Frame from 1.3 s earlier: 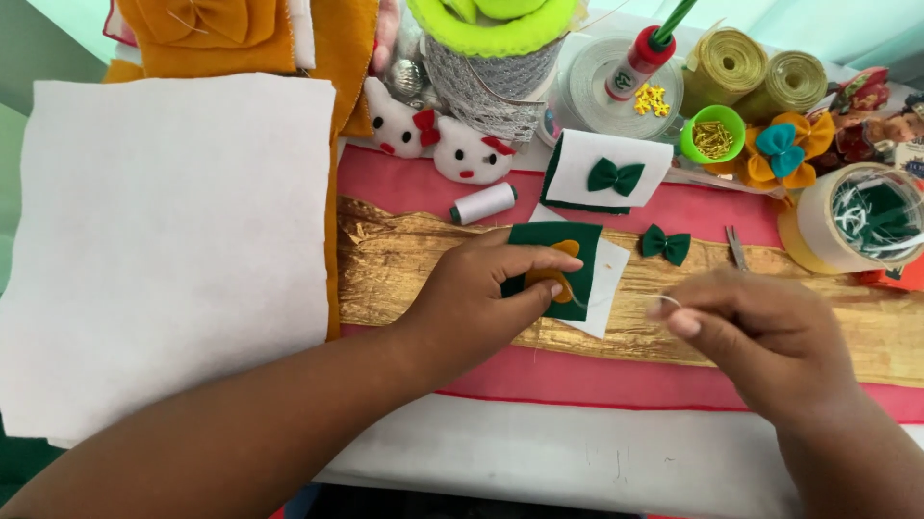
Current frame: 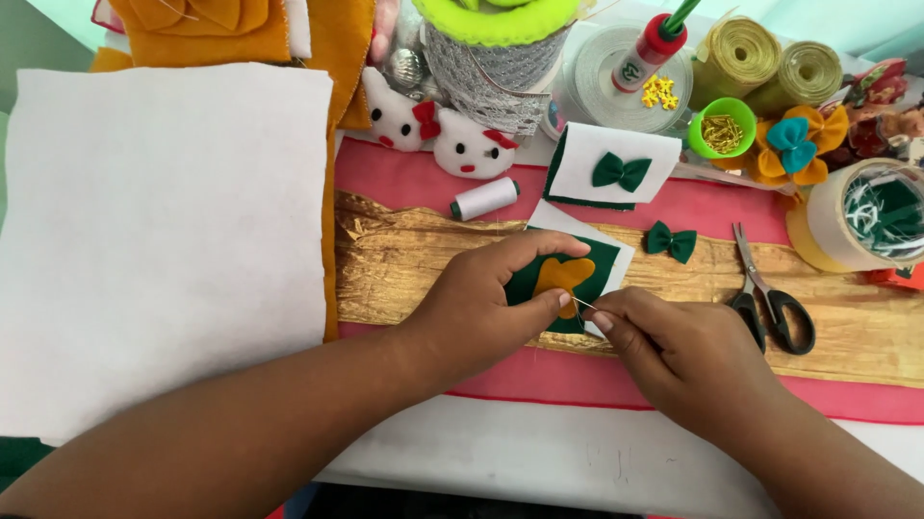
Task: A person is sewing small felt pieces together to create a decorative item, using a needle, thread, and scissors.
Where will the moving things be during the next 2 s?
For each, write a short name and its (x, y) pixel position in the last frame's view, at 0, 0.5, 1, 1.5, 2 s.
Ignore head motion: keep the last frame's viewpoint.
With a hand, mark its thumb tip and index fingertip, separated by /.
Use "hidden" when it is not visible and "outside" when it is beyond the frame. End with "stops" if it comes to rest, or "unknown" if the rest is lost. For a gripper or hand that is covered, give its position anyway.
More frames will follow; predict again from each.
left hand: (559, 297)/(585, 252) (560, 296)/(586, 254) (561, 299)/(587, 254) (567, 305)/(592, 265) (572, 314)/(603, 281)
right hand: (607, 324)/(598, 319) (609, 322)/(598, 318) (607, 323)/(595, 324) (601, 327)/(590, 325) (581, 342)/(585, 327)

